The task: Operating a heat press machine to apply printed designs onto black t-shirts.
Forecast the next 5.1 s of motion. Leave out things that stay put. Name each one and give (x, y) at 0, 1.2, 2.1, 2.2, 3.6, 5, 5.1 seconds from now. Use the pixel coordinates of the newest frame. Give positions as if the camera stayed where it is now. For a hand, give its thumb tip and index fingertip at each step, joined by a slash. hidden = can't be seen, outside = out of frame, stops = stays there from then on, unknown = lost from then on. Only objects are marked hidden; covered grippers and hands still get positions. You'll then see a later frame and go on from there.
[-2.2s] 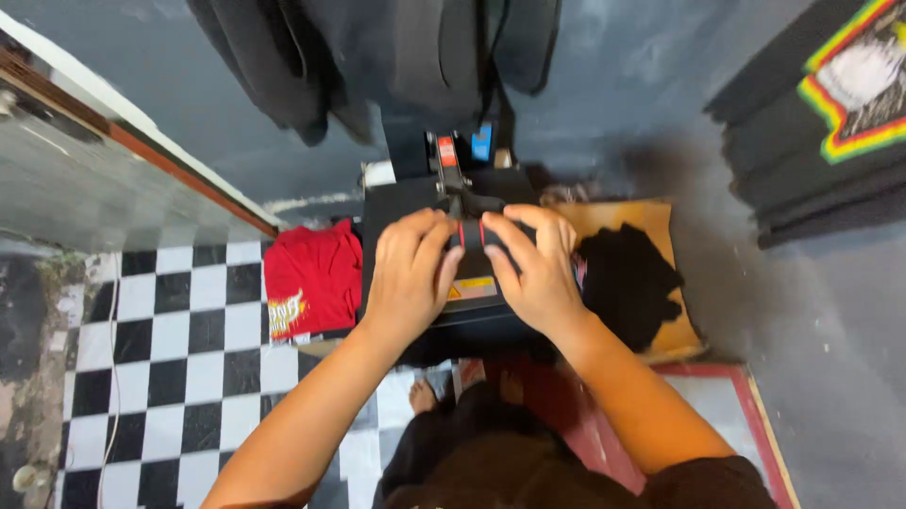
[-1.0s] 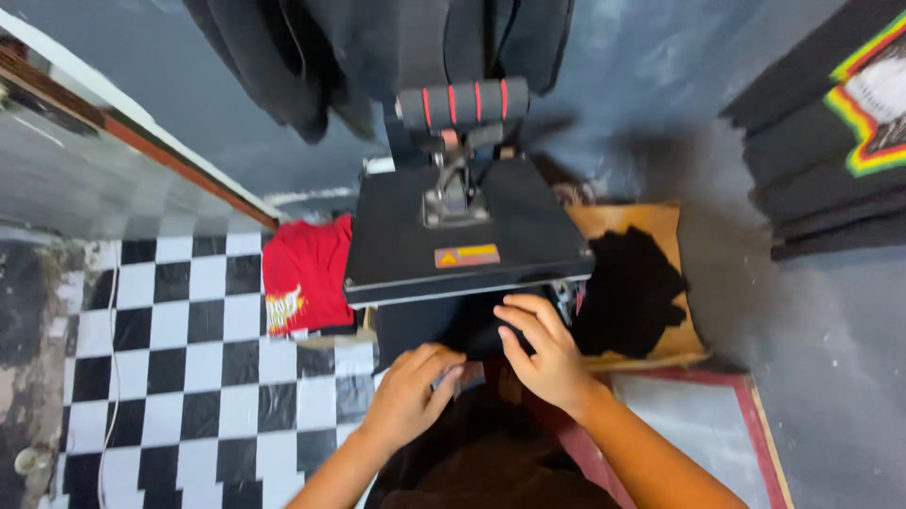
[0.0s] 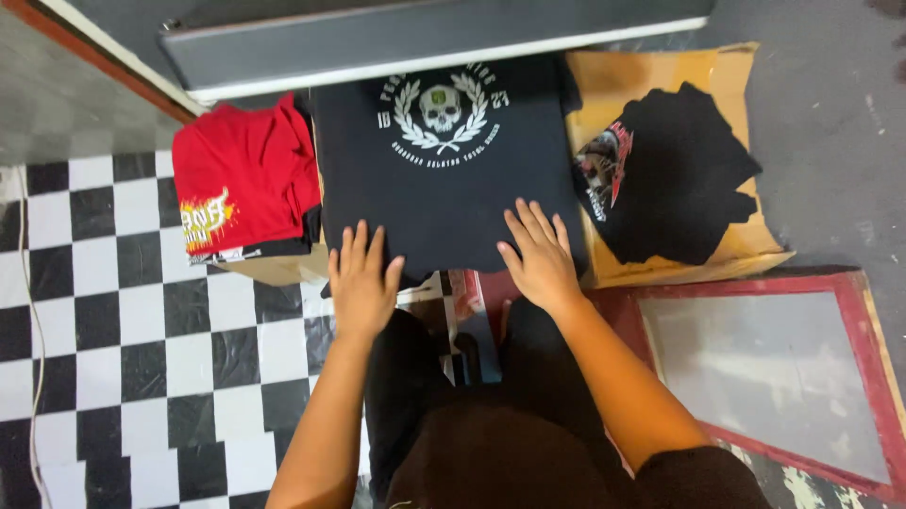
black t-shirt with white skull and laurel print: (446, 163) (452, 176) (457, 185) (447, 181) (462, 217) (460, 226) (483, 230)
left hand: (398, 256)/(377, 225) (308, 294)/(302, 290) (320, 289)/(329, 277) (322, 291)/(331, 279) (299, 316)/(312, 292) (275, 282)/(280, 275) (299, 276)/(299, 274)
right hand: (502, 246)/(508, 212) (620, 248)/(638, 233) (620, 284)/(602, 272) (597, 253)/(589, 252) (614, 257)/(573, 255) (646, 229)/(649, 211) (678, 221)/(674, 194)

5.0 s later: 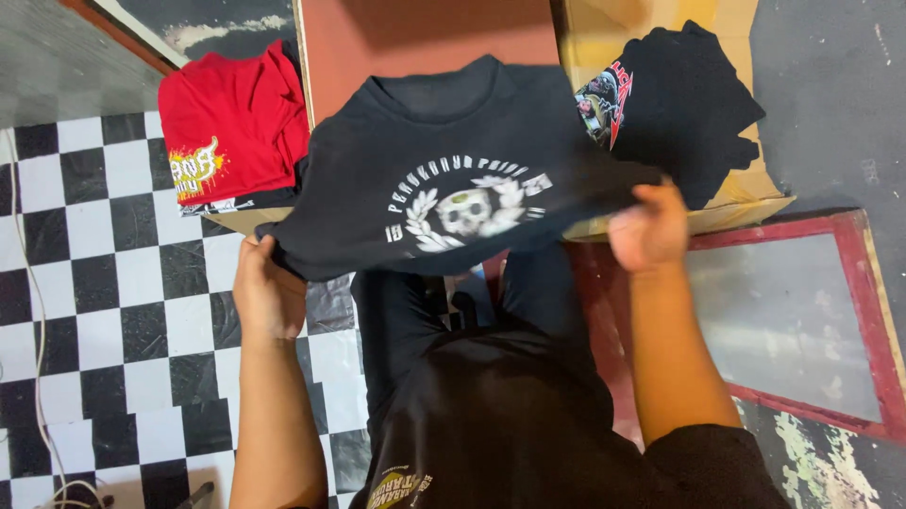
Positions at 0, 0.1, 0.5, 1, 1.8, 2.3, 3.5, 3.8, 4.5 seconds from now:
black t-shirt with white skull and laurel print: (456, 184) (479, 186) (384, 202) (253, 264) (318, 238) (333, 215) (368, 223) (384, 240) (301, 245)
left hand: (272, 235)/(277, 229) (297, 232)/(296, 231) (166, 266)/(147, 277) (38, 378)/outside (128, 347)/(97, 334) (129, 300)/(117, 310) (359, 254)/(373, 241) (302, 228)/(314, 205) (188, 304)/(159, 313)
right hand: (638, 187)/(641, 169) (668, 173)/(664, 147) (532, 182)/(549, 138) (410, 136)/(408, 123) (465, 124)/(463, 108) (491, 106)/(498, 97) (390, 250)/(380, 219) (416, 245)/(409, 232) (366, 180)/(345, 163)

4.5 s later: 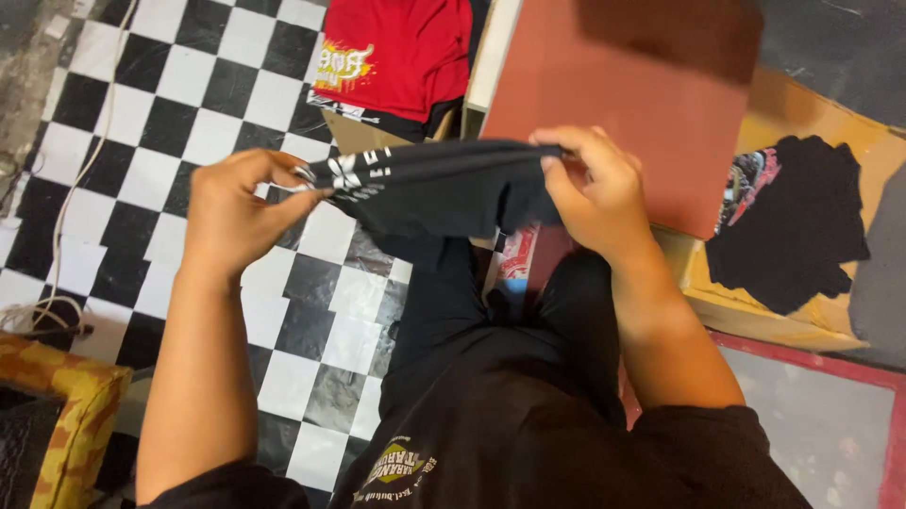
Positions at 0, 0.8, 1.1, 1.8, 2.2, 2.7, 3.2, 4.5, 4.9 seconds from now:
black t-shirt with white skull and laurel print: (432, 191) (352, 202) (382, 6) (413, 57) stops
black Metallica t-shirt: (787, 223) (787, 223) (787, 223) (787, 223) (787, 223) (787, 223) (814, 244) (717, 296) (634, 281)
left hand: (327, 195)/(301, 190) (260, 119)/(252, 113) outside (412, 200)/(411, 185) (565, 213)/(567, 201) (643, 236)/(645, 220) (638, 233)/(636, 222) (717, 302)/(733, 264) (625, 285)/(641, 252)
right hand: (547, 164)/(542, 139) (442, 149)/(434, 140) (478, 13)/outside (532, 213)/(529, 203) (643, 247)/(641, 238) (715, 221)/(729, 211) (687, 205)/(707, 187) (770, 294)/(776, 266) (655, 273)/(666, 241)

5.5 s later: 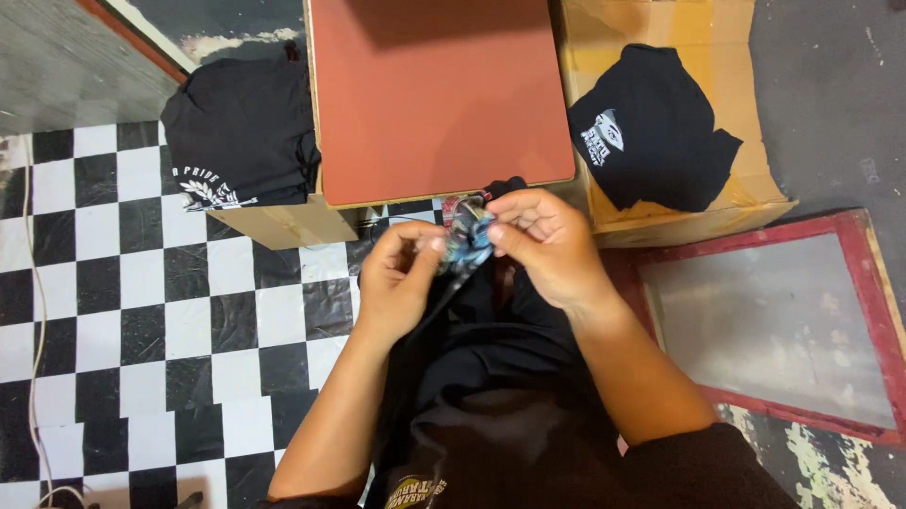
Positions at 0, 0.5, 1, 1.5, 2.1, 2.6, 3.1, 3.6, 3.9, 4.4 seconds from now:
black Metallica t-shirt: (467, 254) (465, 260) (448, 238) (415, 238) (449, 267) (504, 267) (504, 255) (485, 255) (480, 265) (486, 264)
left hand: (439, 245)/(439, 234) (448, 251)/(448, 231) (405, 212)/(405, 197) (369, 208)/(375, 191) (305, 306)/(363, 312) (460, 254)/(462, 196) (475, 275)/(466, 234) (407, 231)/(402, 232) (390, 212)/(390, 226) (407, 226)/(409, 230)
right hand: (492, 232)/(490, 209) (505, 233)/(506, 204) (509, 248)/(504, 226) (496, 285)/(482, 271) (507, 217)/(505, 196) (528, 227)/(519, 203) (526, 219)/(521, 198) (556, 202)/(563, 187) (562, 204)/(568, 206) (554, 215)/(554, 204)

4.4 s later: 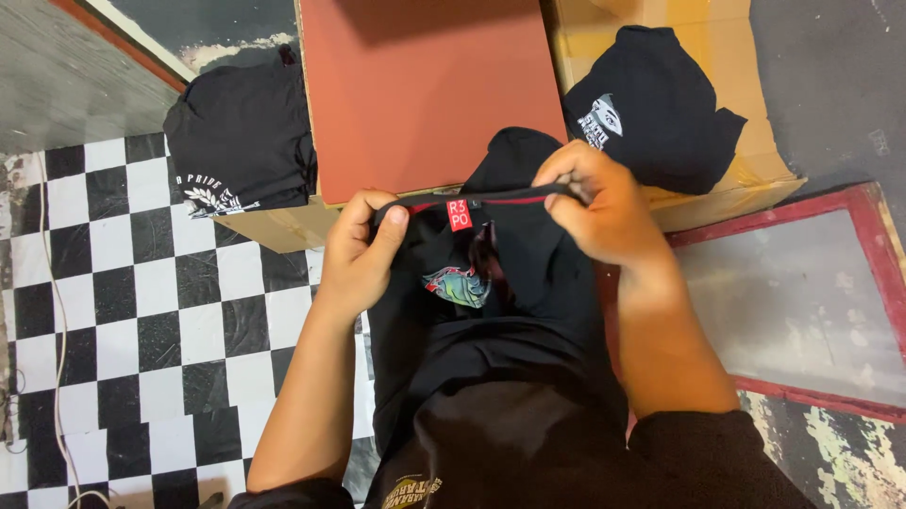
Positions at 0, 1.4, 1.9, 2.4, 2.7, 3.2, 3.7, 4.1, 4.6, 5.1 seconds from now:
black Metallica t-shirt: (481, 252) (479, 259) (466, 242) (445, 190) (464, 207) (445, 159) (447, 148) (450, 152) (442, 163) (444, 151)
left hand: (399, 214)/(401, 219) (410, 218)/(393, 219) (377, 213)/(336, 197) (296, 164)/(240, 151) (318, 230)/(285, 206) (291, 112)/(252, 66) (354, 227)/(340, 221) (345, 226)/(341, 239) (303, 224)/(283, 216) (436, 199)/(424, 163)
right hand: (548, 199)/(547, 188) (534, 219)/(539, 199) (569, 218)/(569, 176) (613, 138)/(646, 128) (623, 172)/(639, 163) (576, 64)/(590, 15) (571, 197)/(596, 186) (599, 183)/(614, 170) (595, 199)/(613, 179) (457, 200)/(459, 161)

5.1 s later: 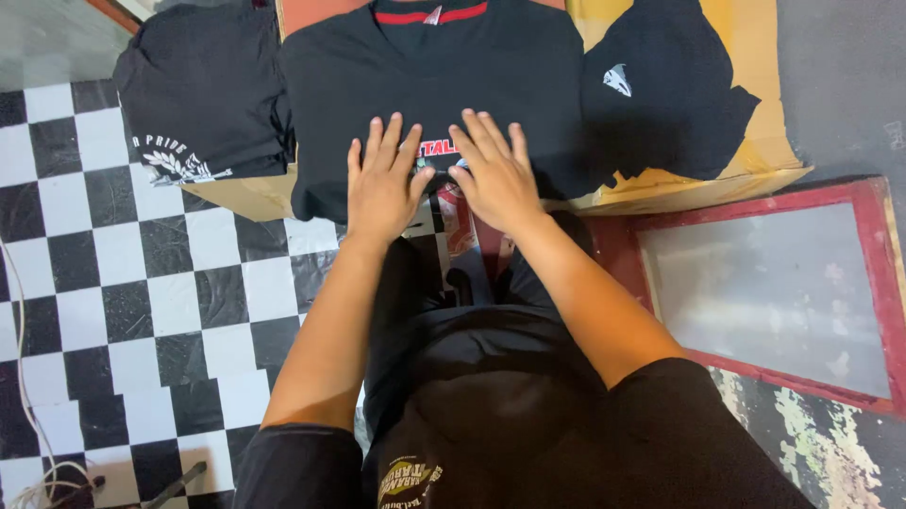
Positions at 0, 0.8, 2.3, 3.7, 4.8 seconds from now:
left hand: (429, 171)/(416, 129) (407, 152)/(405, 125) (392, 157)/(392, 125) (335, 198)/(328, 197) (318, 153)/(293, 149)
right hand: (452, 173)/(455, 129) (470, 148)/(482, 122) (492, 141)/(488, 117) (568, 175)/(599, 162) (559, 121)/(592, 119)

